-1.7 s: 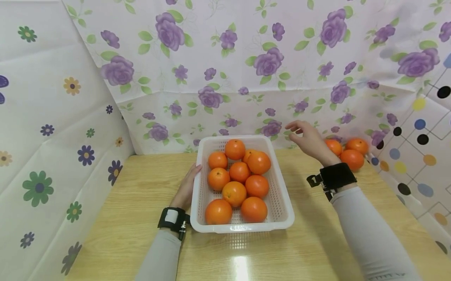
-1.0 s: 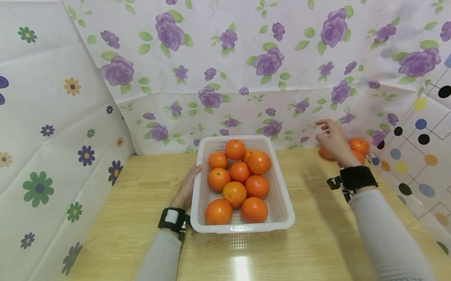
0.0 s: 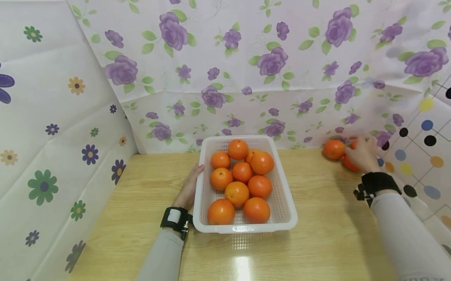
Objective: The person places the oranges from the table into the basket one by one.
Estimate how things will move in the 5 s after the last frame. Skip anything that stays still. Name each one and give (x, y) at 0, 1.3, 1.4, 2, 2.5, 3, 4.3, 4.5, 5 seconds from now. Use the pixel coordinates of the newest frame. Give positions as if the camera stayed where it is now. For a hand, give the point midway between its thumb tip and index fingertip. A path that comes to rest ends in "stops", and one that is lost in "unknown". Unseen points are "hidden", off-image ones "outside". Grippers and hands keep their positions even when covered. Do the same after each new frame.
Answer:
orange: (352, 160) (355, 160) (356, 160) (358, 161) (359, 161) (358, 152) (329, 139) (325, 138) (311, 137)
right hand: (342, 143) (344, 157) (346, 158) (348, 158) (350, 157) (347, 148) (319, 136) (314, 134) (301, 133)

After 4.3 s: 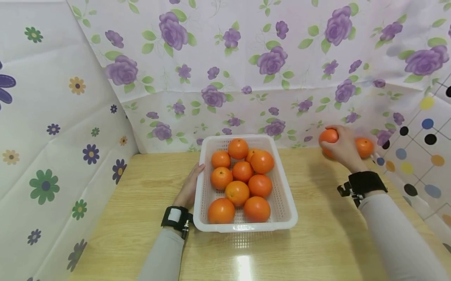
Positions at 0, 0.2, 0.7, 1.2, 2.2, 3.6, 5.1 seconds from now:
orange: (329, 138) (324, 137) (311, 136) (298, 133) (258, 141) (232, 160) (230, 161)
right hand: (319, 135) (314, 133) (301, 133) (288, 130) (249, 142) (222, 161) (218, 160)

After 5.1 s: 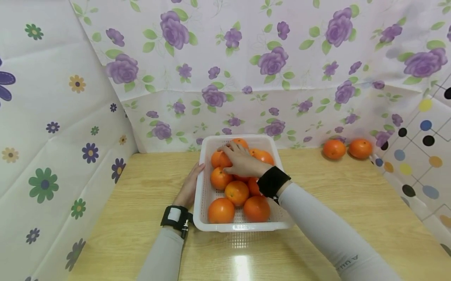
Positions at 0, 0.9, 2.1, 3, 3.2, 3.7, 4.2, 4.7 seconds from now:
right hand: (218, 160) (227, 150) (278, 128) (311, 124) (314, 126) (320, 132) (324, 137) (323, 142)

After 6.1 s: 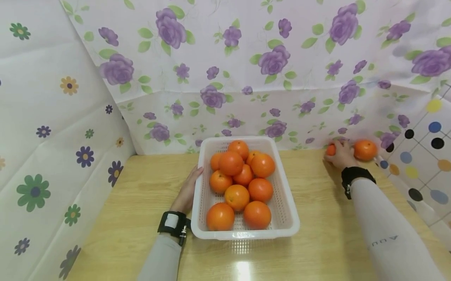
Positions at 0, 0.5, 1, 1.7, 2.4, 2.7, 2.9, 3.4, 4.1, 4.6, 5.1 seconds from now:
orange: (335, 151) (334, 151) (333, 147) (325, 140) (313, 133) (308, 132) (305, 132) (297, 133) (279, 142) (261, 150) (240, 165)
right hand: (322, 150) (322, 150) (321, 144) (312, 136) (301, 130) (296, 130) (294, 130) (285, 131) (265, 141) (248, 151) (229, 165)

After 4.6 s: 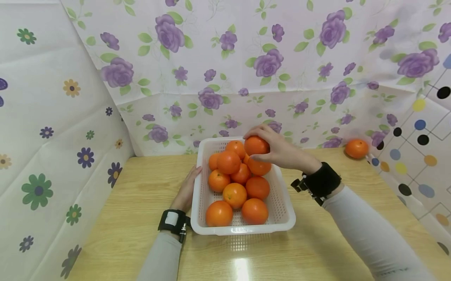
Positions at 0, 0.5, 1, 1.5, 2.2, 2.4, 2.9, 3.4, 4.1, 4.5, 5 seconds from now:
orange: (257, 148) (238, 162) (227, 174) (221, 185) (216, 190) stops
right hand: (244, 149) (227, 163) (217, 177) (212, 188) (207, 194) (204, 192) (203, 191) (203, 183) (238, 140) (270, 127) (288, 125)

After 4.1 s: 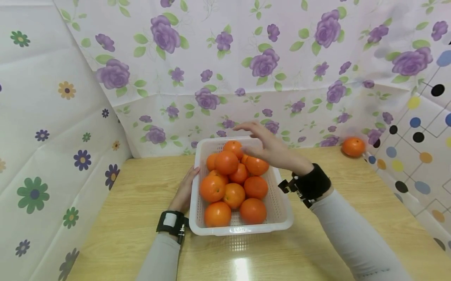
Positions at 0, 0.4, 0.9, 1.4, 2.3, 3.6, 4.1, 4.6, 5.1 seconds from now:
orange: (353, 147) (353, 147) (353, 147) (353, 147) (353, 147) (350, 145) (348, 146) (345, 149) (345, 152)
right hand: (234, 140) (266, 126) (284, 124) (300, 124) (331, 130) (342, 144) (339, 146) (334, 151) (332, 151)

